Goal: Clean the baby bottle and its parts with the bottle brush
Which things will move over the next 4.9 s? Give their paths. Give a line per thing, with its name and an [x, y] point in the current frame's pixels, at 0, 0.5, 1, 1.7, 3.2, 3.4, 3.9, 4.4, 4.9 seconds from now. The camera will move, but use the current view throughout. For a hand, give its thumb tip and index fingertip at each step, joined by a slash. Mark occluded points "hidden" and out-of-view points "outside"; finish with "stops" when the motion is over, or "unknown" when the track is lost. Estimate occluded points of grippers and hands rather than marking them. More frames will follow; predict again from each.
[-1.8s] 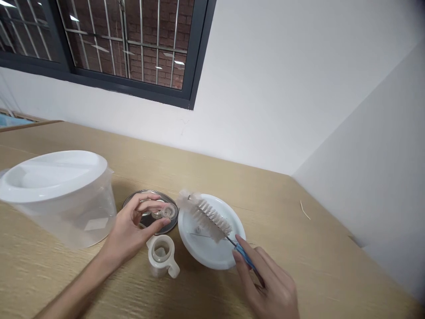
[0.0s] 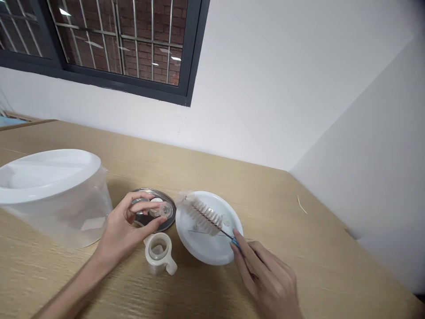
bottle brush with white bristles and blue handle: [212, 222] [212, 222] [216, 219] [215, 223] [208, 228] [204, 228] [204, 228] [216, 222] [219, 222]
right hand: [238, 247]/[236, 232] [236, 248]/[232, 230] [239, 247]/[237, 231] [239, 248]/[236, 233] [240, 255]/[237, 240] [237, 252]/[233, 237] [235, 257]/[231, 243] [244, 250]/[247, 237] [244, 250]/[244, 234]

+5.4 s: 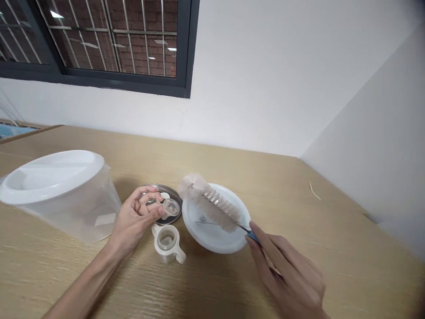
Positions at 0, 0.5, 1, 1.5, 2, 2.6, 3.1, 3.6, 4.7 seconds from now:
bottle brush with white bristles and blue handle: [224, 213] [219, 214] [222, 211] [229, 204] [230, 204] [221, 215] [229, 212] [225, 208] [224, 208]
clear bottle nipple: [171, 208] [172, 211] [172, 208] [166, 201] [171, 207] [170, 206] [171, 207] [170, 200] [171, 201]
left hand: [166, 206]/[156, 191] [169, 208]/[156, 192] [168, 207]/[160, 191] [164, 205]/[167, 190] [170, 212]/[171, 198] [169, 211]/[165, 203] [169, 209]/[166, 206] [169, 208]/[163, 199] [172, 204]/[168, 202]
right hand: [254, 238]/[253, 223] [254, 238]/[250, 225] [254, 235]/[248, 221] [255, 234]/[254, 219] [254, 230]/[252, 214] [251, 238]/[245, 224] [253, 237]/[249, 222] [253, 235]/[250, 218] [251, 236]/[248, 218]

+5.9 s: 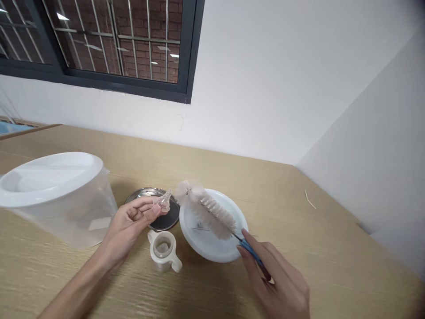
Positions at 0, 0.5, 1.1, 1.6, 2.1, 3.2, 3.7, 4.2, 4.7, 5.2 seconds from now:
clear bottle nipple: [164, 202] [166, 206] [163, 203] [167, 207] [167, 209] [171, 213] [170, 212] [166, 207] stops
left hand: [161, 206]/[164, 202] [164, 208]/[164, 211] [161, 207]/[162, 206] [164, 208]/[166, 206] [166, 217]/[166, 203] [158, 216]/[166, 214] [157, 216]/[165, 216] [164, 215]/[160, 202] [163, 209]/[162, 205] [163, 206]/[162, 211]

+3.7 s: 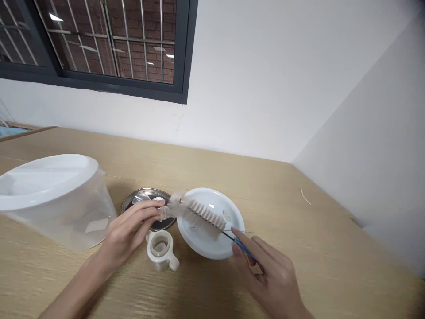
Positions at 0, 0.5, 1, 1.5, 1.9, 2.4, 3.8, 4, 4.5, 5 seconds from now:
bottle brush with white bristles and blue handle: [211, 223] [220, 217] [213, 218] [216, 216] [216, 217] [219, 220] [212, 223] [215, 219] stops
clear bottle nipple: [166, 212] [162, 206] [161, 204] [164, 205] [150, 193] [156, 203] [163, 209] [165, 212] stops
left hand: [153, 216]/[161, 215] [160, 215]/[156, 201] [159, 209]/[158, 205] [158, 205]/[158, 210] [144, 192]/[153, 199] [157, 207]/[152, 203] [158, 214]/[157, 195] [156, 214]/[155, 197] [159, 218]/[163, 205] [162, 218]/[161, 208]

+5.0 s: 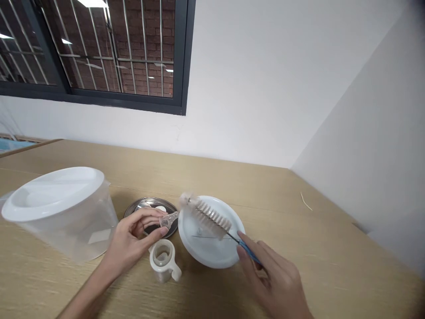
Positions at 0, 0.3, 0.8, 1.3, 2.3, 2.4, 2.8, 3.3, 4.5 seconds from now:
bottle brush with white bristles and blue handle: [218, 226] [217, 229] [222, 224] [226, 221] [259, 233] [255, 237] [250, 245] [250, 249] [250, 249]
clear bottle nipple: [167, 221] [165, 217] [152, 213] [150, 222] [153, 218] [152, 217] [149, 218] [148, 212] [148, 212]
thin wire straw brush: [211, 237] [211, 237] [211, 237] [211, 237] [211, 237] [211, 237] [211, 237] [229, 243] [330, 205]
left hand: [165, 226]/[163, 217] [162, 220]/[159, 216] [156, 217]/[154, 209] [153, 225]/[156, 216] [152, 212]/[148, 220] [151, 211]/[145, 224] [148, 209]/[149, 208] [146, 209]/[137, 234] [235, 222]/[225, 215]
right hand: [243, 251]/[238, 234] [243, 254]/[237, 237] [245, 250]/[241, 236] [249, 247]/[247, 233] [273, 255]/[276, 265] [270, 261]/[273, 270] [257, 267]/[264, 273] [251, 236]/[252, 245] [334, 217]/[323, 220]

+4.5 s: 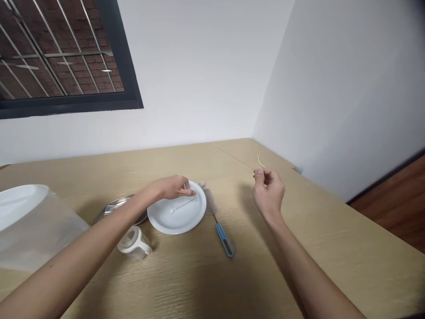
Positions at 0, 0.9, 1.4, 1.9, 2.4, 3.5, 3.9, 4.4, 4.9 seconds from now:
thin wire straw brush: [237, 159] [237, 160] [199, 139] [177, 162] [172, 167] [173, 169] [175, 168] [172, 172] [171, 177]
clear bottle straw with round cap: [185, 204] [177, 199] [171, 188] [170, 190] [170, 191] [173, 195] [175, 195] [178, 191] [174, 191]
left hand: [193, 195]/[189, 192] [180, 199]/[177, 194] [171, 190]/[168, 180] [169, 193]/[170, 184] [170, 194]/[171, 185] [174, 197]/[175, 188] [174, 199]/[176, 189] [178, 193]/[179, 182] [175, 186]/[174, 176]
right hand: [258, 168]/[256, 173] [262, 166]/[258, 169] [237, 116]/[235, 124] [192, 132]/[192, 137] [178, 143]/[176, 150] [173, 147]/[168, 158] [182, 142]/[175, 150] [168, 151]/[168, 160] [162, 157]/[165, 163]

